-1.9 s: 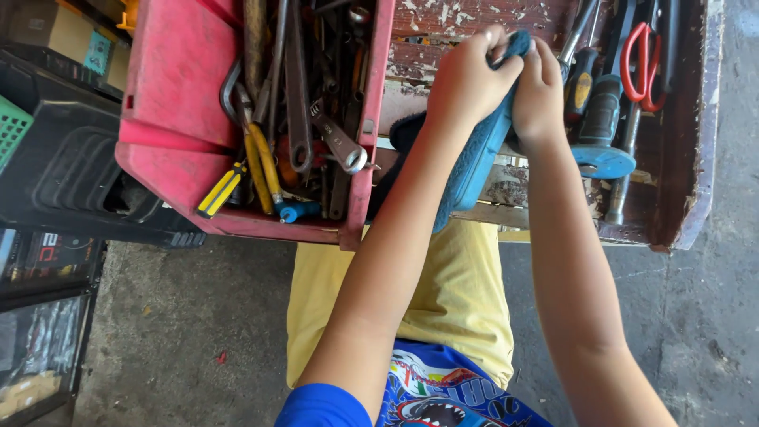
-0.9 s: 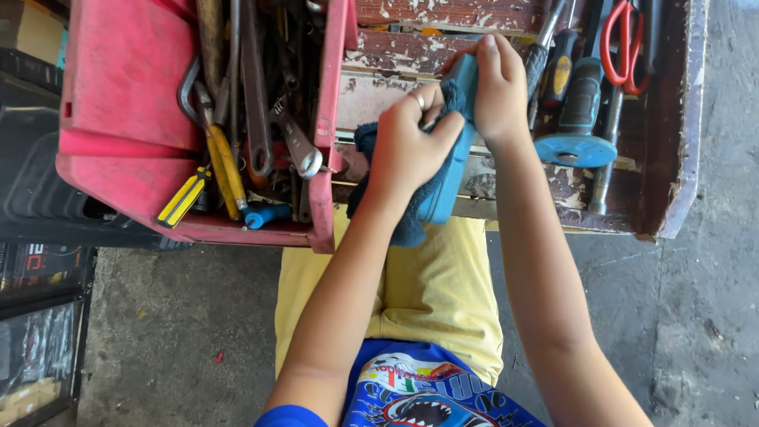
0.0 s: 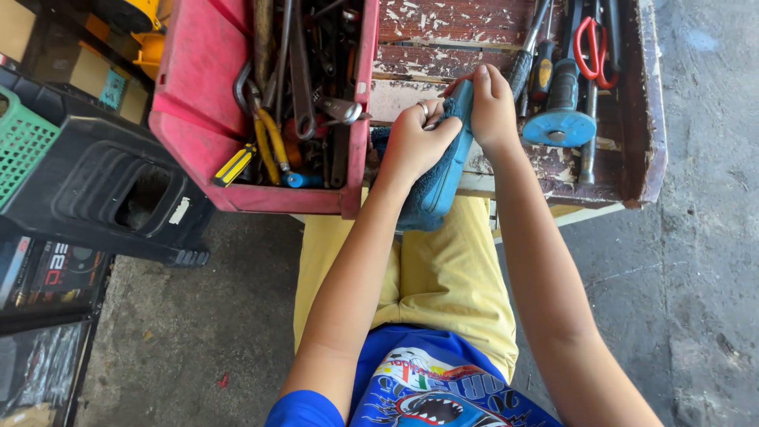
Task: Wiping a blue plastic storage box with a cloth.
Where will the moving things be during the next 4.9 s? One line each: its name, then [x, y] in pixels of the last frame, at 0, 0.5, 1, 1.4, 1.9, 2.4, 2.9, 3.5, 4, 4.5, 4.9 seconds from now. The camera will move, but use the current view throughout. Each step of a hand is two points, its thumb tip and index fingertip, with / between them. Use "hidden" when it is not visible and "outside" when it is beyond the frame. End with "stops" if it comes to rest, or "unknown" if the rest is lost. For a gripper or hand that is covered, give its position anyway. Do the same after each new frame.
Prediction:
blue plastic storage box: [447, 154] [458, 167] [453, 159] [429, 232] [448, 181] [446, 184] [449, 184] [442, 178] [444, 171] [461, 184] [464, 184]
dark teal cloth: [417, 196] [427, 216] [371, 213] [504, 117] [501, 167] [499, 205] [503, 212] [486, 217] [493, 214] [506, 218] [490, 244]
left hand: [451, 125]/[425, 129] [462, 126]/[447, 132] [460, 189]/[438, 153] [440, 243]/[411, 210] [447, 224]/[421, 179] [446, 226]/[422, 182] [450, 224]/[427, 181] [450, 215]/[427, 173] [448, 214]/[427, 170] [465, 237]/[452, 192] [460, 233]/[460, 193]
right hand: [483, 66]/[458, 87] [483, 101]/[474, 109] [467, 113]/[467, 113] [518, 54]/[508, 74] unknown

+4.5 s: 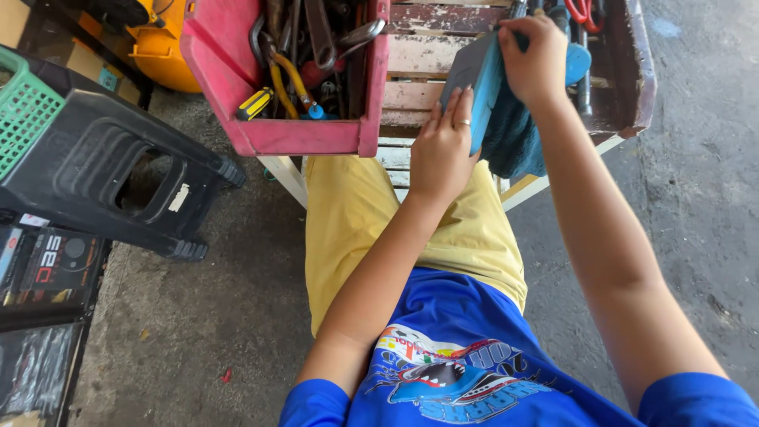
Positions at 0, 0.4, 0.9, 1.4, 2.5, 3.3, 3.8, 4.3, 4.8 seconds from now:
blue plastic storage box: [474, 89] [477, 89] [481, 92] [471, 87] [466, 71] [469, 73] [463, 75] [457, 80] [459, 73]
dark teal cloth: [514, 130] [505, 143] [511, 136] [495, 157] [483, 155] [476, 166] [472, 159] [475, 157] [471, 149]
left hand: [478, 149]/[468, 91] [474, 147]/[476, 92] [474, 150]/[476, 92] [469, 137]/[456, 86] [462, 121]/[444, 73] [456, 124]/[444, 74] [457, 130]/[440, 76] [463, 129]/[434, 100] [468, 125]/[436, 103]
right hand: [504, 30]/[501, 25] [496, 60]/[492, 54] [510, 31]/[508, 32] [482, 65]/[482, 63] [463, 81]/[462, 82] [454, 102]/[457, 101] [456, 95]/[455, 95] [456, 84]/[457, 79] [459, 79]/[461, 74]

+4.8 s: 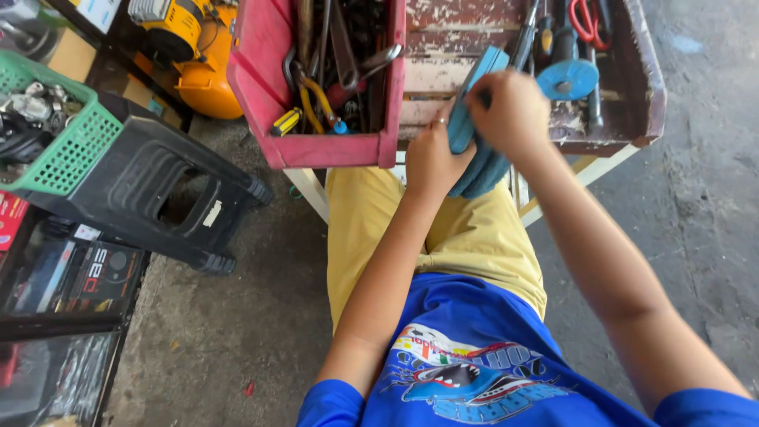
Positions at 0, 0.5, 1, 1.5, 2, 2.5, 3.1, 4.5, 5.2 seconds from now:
blue plastic storage box: [470, 97] [473, 98] [470, 109] [467, 106] [471, 136] [468, 135] [467, 139] [471, 110] [471, 108]
dark teal cloth: [483, 166] [475, 188] [497, 145] [482, 173] [479, 201] [495, 159] [492, 170] [493, 168] [497, 148]
left hand: [479, 144]/[450, 124] [466, 156]/[444, 124] [471, 147]/[451, 114] [469, 151]/[450, 112] [465, 178]/[448, 151] [465, 178]/[447, 159] [466, 178]/[448, 156] [474, 150]/[452, 120] [473, 148]/[450, 121]
right hand: [470, 103]/[473, 98] [451, 125]/[455, 120] [489, 53]/[493, 54] [469, 109]/[470, 106] [466, 156]/[469, 150] [494, 76]/[501, 76] [478, 85]/[494, 90] [474, 94]/[483, 100] [486, 55]/[493, 55]

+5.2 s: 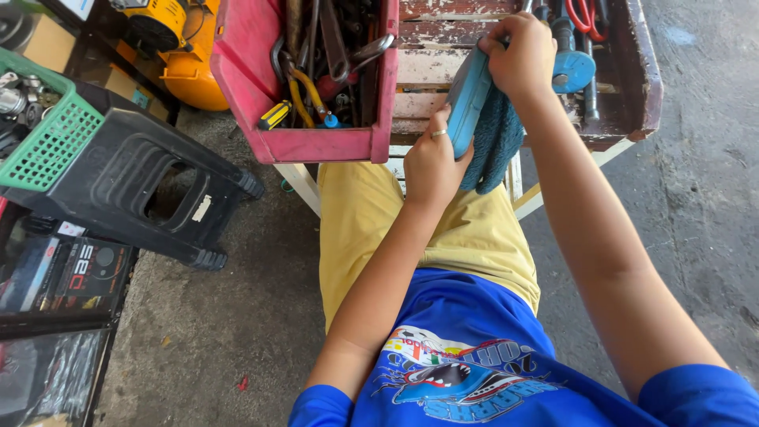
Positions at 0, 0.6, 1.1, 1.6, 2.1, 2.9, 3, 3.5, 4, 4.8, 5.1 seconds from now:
blue plastic storage box: [468, 98] [468, 105] [465, 109] [465, 101] [459, 102] [452, 111] [454, 101] [457, 107] [453, 109] [457, 105] [468, 98]
dark teal cloth: [495, 140] [493, 146] [484, 154] [487, 148] [479, 151] [471, 161] [468, 159] [469, 166] [466, 163] [461, 174] [466, 175]
left hand: [470, 140]/[447, 112] [471, 143]/[448, 114] [462, 141]/[443, 108] [462, 131]/[449, 93] [458, 135]/[443, 97] stops
right hand: [483, 43]/[490, 43] [484, 58]/[484, 58] [492, 78]/[488, 78] [480, 59]/[484, 61] [477, 66]/[478, 69] [461, 80]/[457, 82] [460, 87]/[456, 89] [460, 96]/[455, 101] [458, 89]/[457, 90] [463, 93]/[464, 101] [467, 96]/[455, 107]

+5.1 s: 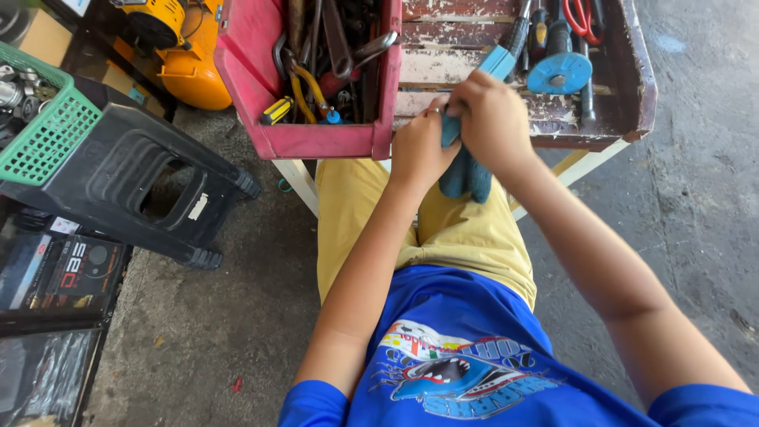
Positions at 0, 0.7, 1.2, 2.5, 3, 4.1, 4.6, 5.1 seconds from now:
blue plastic storage box: [468, 95] [478, 97] [484, 96] [481, 100] [474, 103] stops
dark teal cloth: [466, 171] [486, 168] [486, 167] [496, 155] [495, 159] [492, 159] [492, 155] [487, 150]
left hand: [457, 133]/[442, 97] [461, 132]/[469, 109] [467, 150]/[464, 100] [464, 146]/[458, 102] [465, 143]/[453, 100] [466, 136]/[453, 98] stops
right hand: [467, 93]/[456, 104] [484, 95]/[486, 98] [486, 112]/[487, 112] [501, 73]/[504, 73] [487, 79]/[494, 80] [503, 78]/[494, 82] [499, 60]/[491, 62] [488, 63]/[486, 63]

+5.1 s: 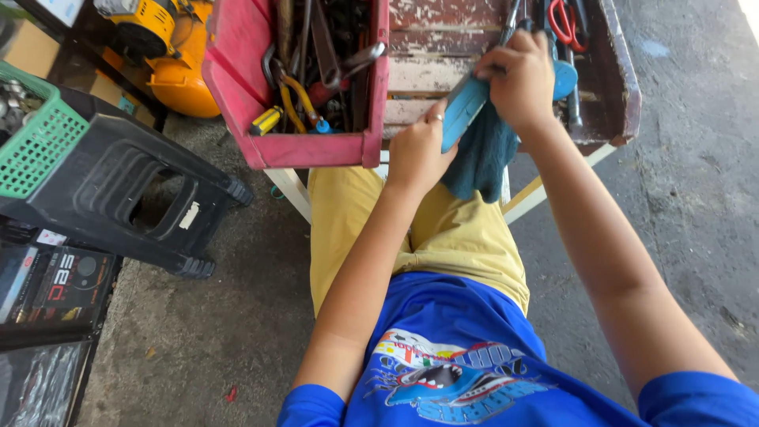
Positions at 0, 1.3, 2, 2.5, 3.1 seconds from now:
blue plastic storage box: [465, 104] [479, 114] [471, 117] stops
dark teal cloth: [482, 154] [492, 166] [487, 174] [500, 173] [496, 174]
left hand: [457, 140]/[443, 103] [462, 163]/[460, 116] [467, 161]/[424, 105] [468, 163]/[427, 112] [465, 168]/[431, 116]
right hand: [481, 68]/[478, 69] [492, 79]/[488, 80] [499, 109]/[498, 101] [514, 106]/[510, 98] [505, 105]/[500, 103]

